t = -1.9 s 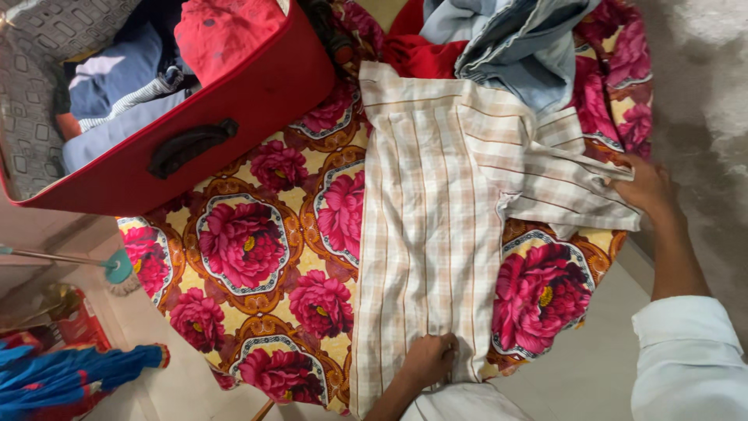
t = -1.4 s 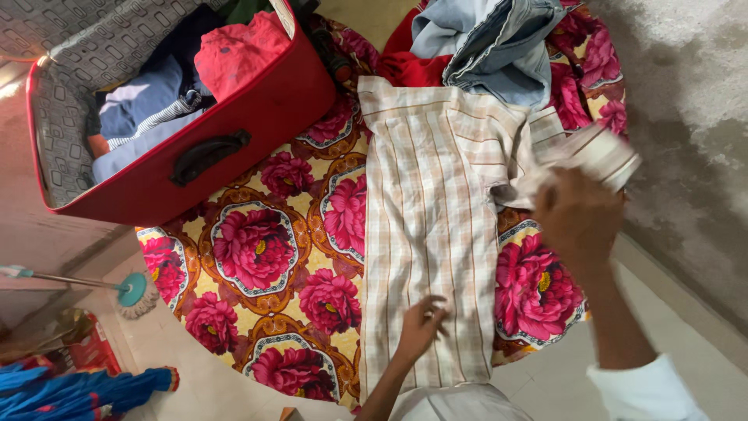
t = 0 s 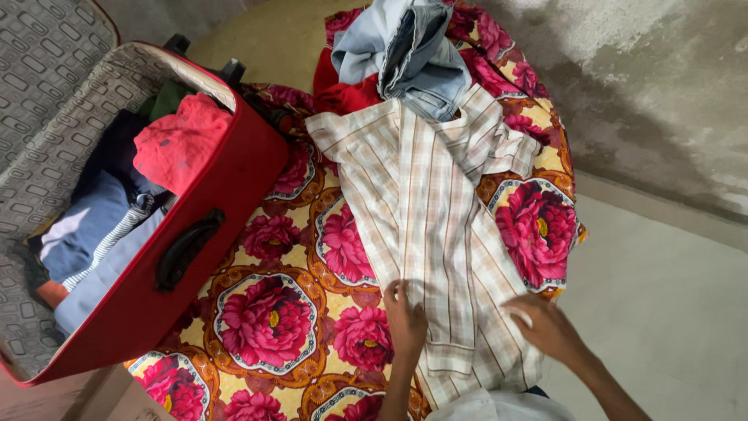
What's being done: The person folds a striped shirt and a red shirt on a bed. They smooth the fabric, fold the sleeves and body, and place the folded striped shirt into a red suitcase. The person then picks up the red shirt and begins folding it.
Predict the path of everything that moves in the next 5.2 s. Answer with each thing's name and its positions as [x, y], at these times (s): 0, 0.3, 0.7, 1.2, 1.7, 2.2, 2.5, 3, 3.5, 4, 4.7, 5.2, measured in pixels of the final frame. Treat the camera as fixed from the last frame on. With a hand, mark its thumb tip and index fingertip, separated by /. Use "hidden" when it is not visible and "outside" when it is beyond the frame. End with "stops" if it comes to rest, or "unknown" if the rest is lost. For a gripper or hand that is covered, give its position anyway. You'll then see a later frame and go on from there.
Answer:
white and beige plaid striped shirt: [430, 228] [434, 224] [434, 228] [431, 239] [430, 235] [432, 227] [434, 228] [428, 225] [428, 228] [428, 234] [424, 252] [426, 254]
left hand: [417, 307]/[405, 282] [424, 322]/[415, 296] [420, 300]/[405, 285] [405, 293]/[405, 282] [396, 258]/[394, 247] [405, 144]/[406, 144] [409, 144]/[401, 142] [385, 116]/[384, 118] [402, 242]/[386, 227] [415, 340]/[404, 307] [435, 373]/[414, 329] [444, 376]/[423, 337]
right hand: [512, 316]/[504, 304] [510, 156]/[521, 135] [555, 39]/[563, 23] [462, 404]/[439, 386] [477, 285]/[476, 275] [477, 293]/[479, 277] [477, 292]/[479, 276] [479, 288]/[480, 273] [474, 285]/[475, 271] [456, 337]/[453, 317] [478, 345]/[480, 333] [469, 381]/[480, 318]

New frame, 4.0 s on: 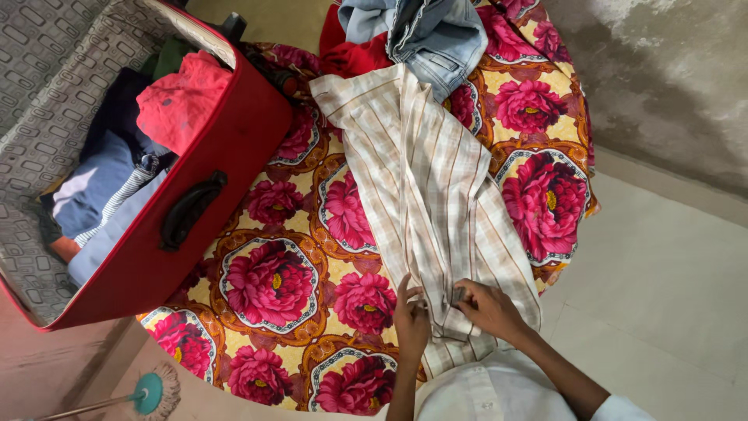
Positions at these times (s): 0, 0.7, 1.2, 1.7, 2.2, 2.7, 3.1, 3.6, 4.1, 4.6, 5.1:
white and beige plaid striped shirt: [435, 205] [432, 218] [434, 220] [435, 214] [426, 213] [434, 208] [434, 210] [434, 212] [433, 212] [431, 215] [423, 189]
left hand: [419, 307]/[409, 276] [437, 339]/[418, 297] [445, 341]/[427, 305] [433, 358]/[415, 326] [432, 338]/[415, 295] [420, 352]/[412, 328] [428, 334]/[419, 308] [428, 346]/[418, 325] [420, 366]/[435, 347] [416, 366]/[430, 355] [396, 279]/[377, 264]
right hand: [459, 306]/[457, 287] [480, 313]/[483, 302] [469, 347]/[484, 288] [466, 357]/[470, 315] [487, 315]/[493, 288] [469, 344]/[470, 317] [456, 339]/[464, 309] [466, 348]/[467, 325] [516, 336]/[525, 323] [527, 333]/[540, 303] [509, 264]/[512, 243]

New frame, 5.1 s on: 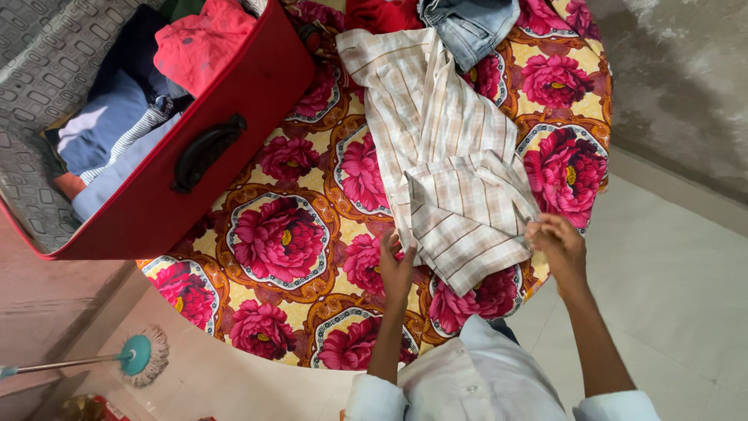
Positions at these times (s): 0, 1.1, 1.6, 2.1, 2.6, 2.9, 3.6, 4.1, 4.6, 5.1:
left hand: [413, 247]/[394, 232] [418, 263]/[397, 243] [453, 336]/[455, 333] [410, 252]/[395, 237] [402, 210]/[379, 191] [401, 218]/[382, 199] [401, 219]/[384, 201] [403, 220]/[385, 202] [404, 215]/[382, 199] [400, 215]/[379, 198]
right hand: [532, 234]/[536, 214] [533, 187]/[539, 177] [551, 269]/[555, 267] [505, 210]/[511, 181] [493, 167]/[496, 163] [485, 217]/[473, 211] [532, 163]/[533, 148] [483, 203]/[480, 196] [498, 176]/[512, 166] [509, 171]/[517, 166]

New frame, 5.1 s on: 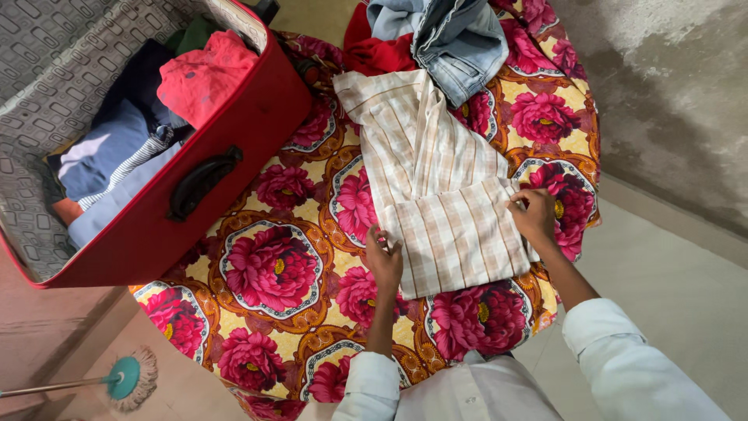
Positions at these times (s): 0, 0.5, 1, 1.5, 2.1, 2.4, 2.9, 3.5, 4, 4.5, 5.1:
white and beige plaid striped shirt: [435, 187] [440, 186] [441, 205] [458, 246] [430, 200] [434, 200] [434, 190] [430, 186] [430, 189] [428, 188] [421, 188]
left hand: [400, 242]/[378, 224] [419, 303]/[401, 280] [423, 329]/[410, 300] [446, 366]/[431, 323] [361, 194]/[340, 183] [388, 214]/[346, 203] [371, 166]/[362, 154] [395, 165]/[390, 136] [401, 155]/[387, 131] [401, 153]/[386, 131] [394, 151]/[381, 129]
right hand: [508, 202]/[516, 198] [520, 273]/[538, 254] [531, 284]/[536, 275] [595, 285]/[592, 275] [469, 157]/[474, 132] [486, 187]/[509, 159] [461, 140]/[467, 129] [417, 159]/[405, 134] [414, 156]/[411, 129] [413, 155]/[411, 130] [438, 162]/[438, 133]

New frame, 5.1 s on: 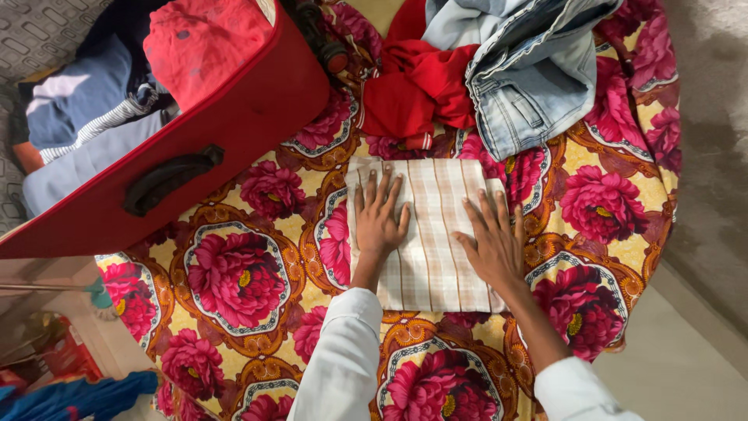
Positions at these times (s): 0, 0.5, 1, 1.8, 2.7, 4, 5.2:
white and beige plaid striped shirt: [430, 236] [430, 234] [431, 231] [427, 235] [436, 242] [435, 241] [397, 252]
left hand: [406, 205]/[398, 174] [405, 206]/[396, 174] [410, 207]/[396, 174] [379, 258]/[353, 231] [381, 312]/[366, 304] [386, 301]/[369, 291] [407, 302]/[396, 297]
right hand: [454, 232]/[464, 197] [415, 278]/[425, 245] [447, 280]/[459, 247] [449, 284]/[461, 249] [481, 325]/[489, 295] [500, 295]/[531, 275] [411, 325]/[397, 303]

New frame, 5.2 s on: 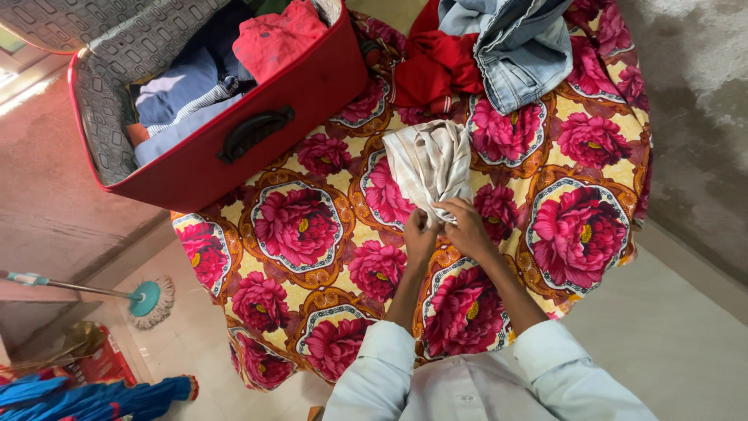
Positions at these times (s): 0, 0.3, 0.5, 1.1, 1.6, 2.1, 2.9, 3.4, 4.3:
white and beige plaid striped shirt: [430, 171] [424, 173] [430, 178] [442, 167] [437, 168] [314, 182] [269, 164] [188, 35] [211, 51]
left hand: [438, 222]/[429, 220] [407, 216]/[414, 217] [398, 203]/[401, 217] [449, 167]/[434, 151] [448, 194]/[426, 159] [319, 213]/[296, 175] [265, 198]/[236, 162] [181, 64]/[152, 30] [221, 100]/[209, 81]
right hand: [446, 220]/[434, 202] [433, 209]/[433, 195] [465, 169]/[477, 164] [461, 154]/[462, 159] [470, 177]/[449, 171] [345, 190]/[329, 179] [309, 174]/[303, 166] [242, 45]/[234, 44] [241, 78]/[230, 57]

